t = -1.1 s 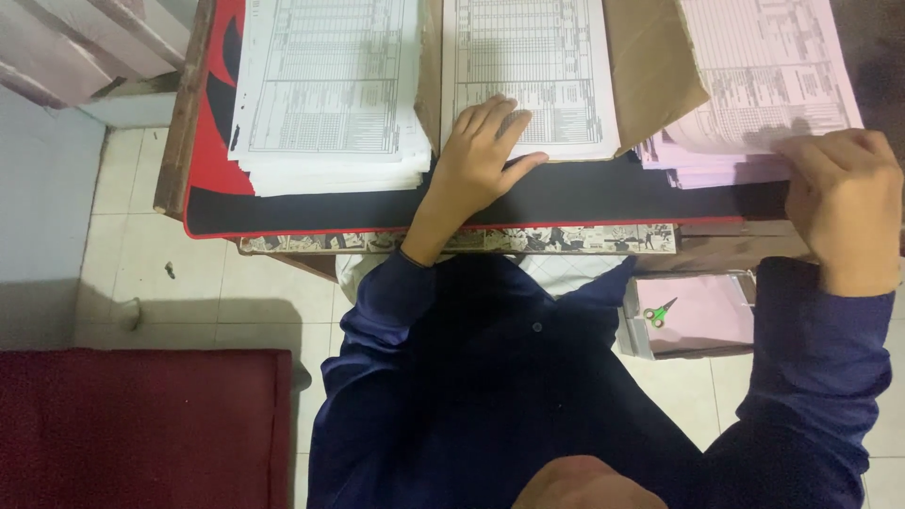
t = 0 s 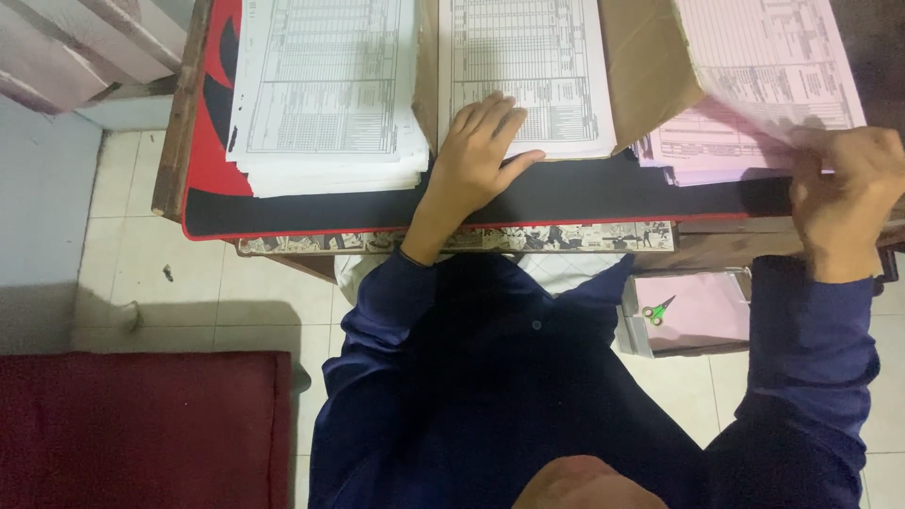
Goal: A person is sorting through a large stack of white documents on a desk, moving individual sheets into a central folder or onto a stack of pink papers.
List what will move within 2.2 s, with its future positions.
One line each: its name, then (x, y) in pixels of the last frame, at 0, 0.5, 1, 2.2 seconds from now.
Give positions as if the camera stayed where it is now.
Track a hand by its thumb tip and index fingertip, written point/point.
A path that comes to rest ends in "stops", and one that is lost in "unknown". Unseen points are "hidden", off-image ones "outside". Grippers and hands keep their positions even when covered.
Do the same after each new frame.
pink printed form sheet: (772, 59) (785, 66) (599, 67) (523, 76)
left hand: (542, 156)/(523, 115) (541, 155)/(522, 116) (530, 147)/(521, 113) (533, 166)/(513, 150)
right hand: (813, 153)/(813, 168) (843, 117)/(842, 125) (618, 110)/(596, 95) (698, 147)/(712, 131)

